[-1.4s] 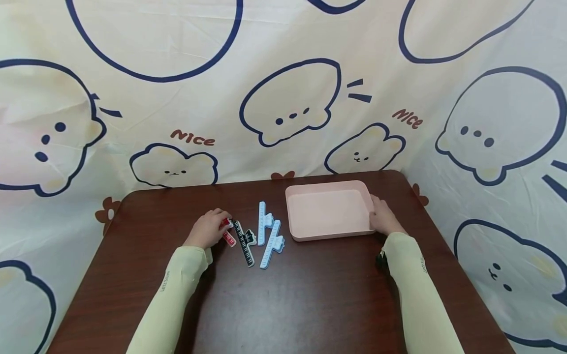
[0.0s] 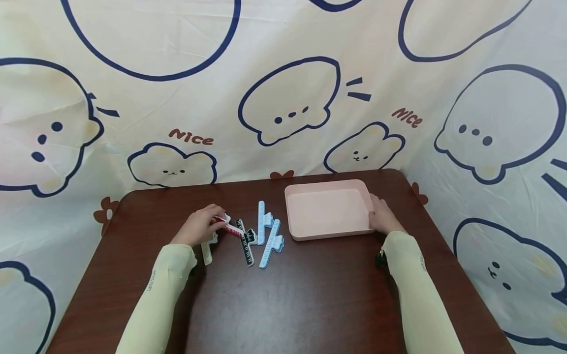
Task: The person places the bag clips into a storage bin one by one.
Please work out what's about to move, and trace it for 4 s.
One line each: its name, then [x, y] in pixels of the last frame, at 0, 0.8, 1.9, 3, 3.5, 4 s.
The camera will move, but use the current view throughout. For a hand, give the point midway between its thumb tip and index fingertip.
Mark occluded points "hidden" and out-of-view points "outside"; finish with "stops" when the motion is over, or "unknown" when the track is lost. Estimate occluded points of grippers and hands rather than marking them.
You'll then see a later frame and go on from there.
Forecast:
red bag clip: [229, 226] [232, 211] [252, 203] [291, 202] [313, 201] [322, 201]
pink storage tray: [330, 209] [330, 210] [328, 211] [319, 212] stops
left hand: [221, 222] [221, 209] [240, 197] [279, 197] [300, 195] [309, 194]

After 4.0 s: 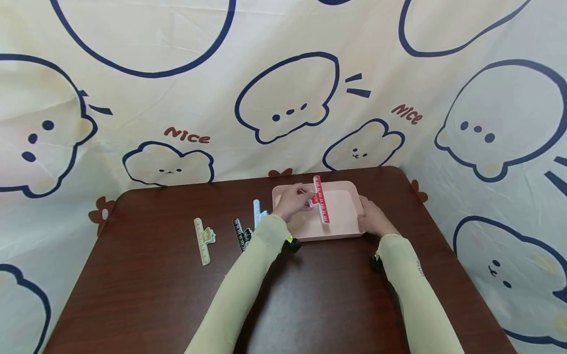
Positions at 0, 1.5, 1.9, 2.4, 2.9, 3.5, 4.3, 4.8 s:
red bag clip: [321, 200] [334, 205] [339, 207] [342, 209] [343, 209] [345, 209] [348, 209] [349, 208]
left hand: [308, 193] [322, 201] [326, 204] [330, 204] [330, 205] [331, 207] stops

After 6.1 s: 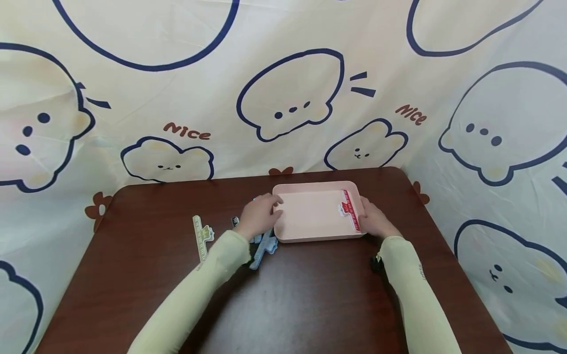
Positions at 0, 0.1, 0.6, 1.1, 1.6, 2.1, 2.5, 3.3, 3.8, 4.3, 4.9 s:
light blue bag clip: [259, 219] [259, 219] [259, 219] [257, 218] [254, 211] [252, 208] [249, 207] [254, 208] [259, 210] [265, 210] [277, 214]
left hand: [277, 208] [267, 208] [261, 217] [257, 213] [251, 202] [246, 203] [243, 201] [244, 204] [247, 205] [253, 208] [267, 211]

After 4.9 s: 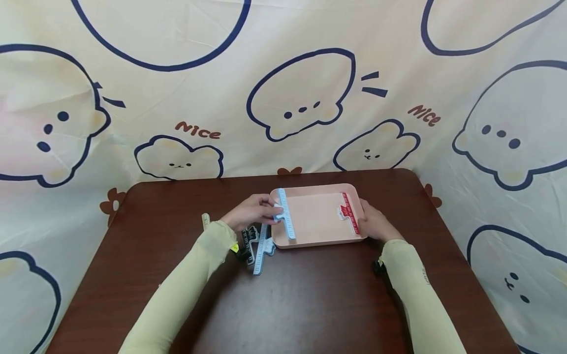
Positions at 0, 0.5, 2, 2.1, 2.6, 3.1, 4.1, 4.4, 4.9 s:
light blue bag clip: [285, 213] [298, 211] [322, 211] [323, 213] [328, 216] stops
left hand: [274, 211] [288, 208] [311, 207] [313, 209] [319, 210] stops

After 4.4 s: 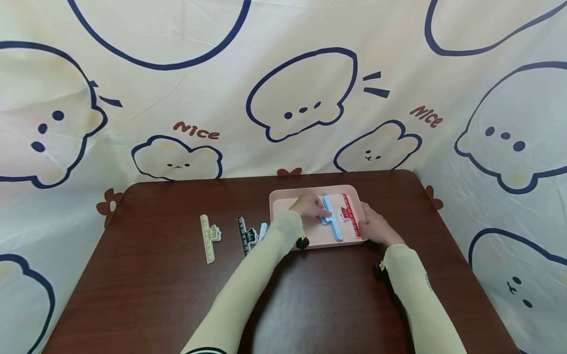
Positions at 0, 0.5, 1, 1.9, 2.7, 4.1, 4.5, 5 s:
light blue bag clip: [263, 233] [263, 233] [263, 233] [263, 233] [263, 233] [251, 238] [248, 233] [249, 229]
black bag clip: [245, 237] [245, 237] [245, 237] [245, 237] [245, 237] [230, 248] [230, 243] [230, 243]
left hand: [322, 215] [323, 214] [323, 213] [319, 209] [263, 219] [246, 232] [241, 228] [243, 224]

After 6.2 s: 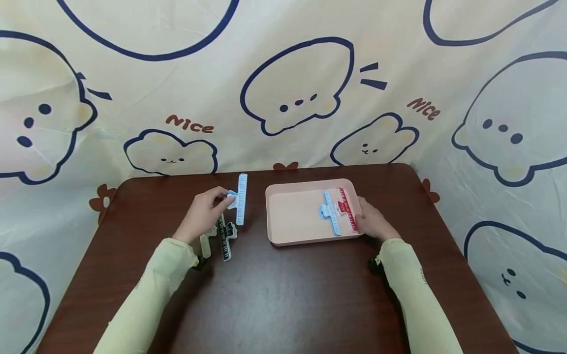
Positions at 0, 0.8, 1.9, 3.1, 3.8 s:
light blue bag clip: [240, 199] [242, 197] [270, 207] [292, 205] [303, 208]
left hand: [228, 198] [231, 196] [259, 202] [281, 202] [291, 204]

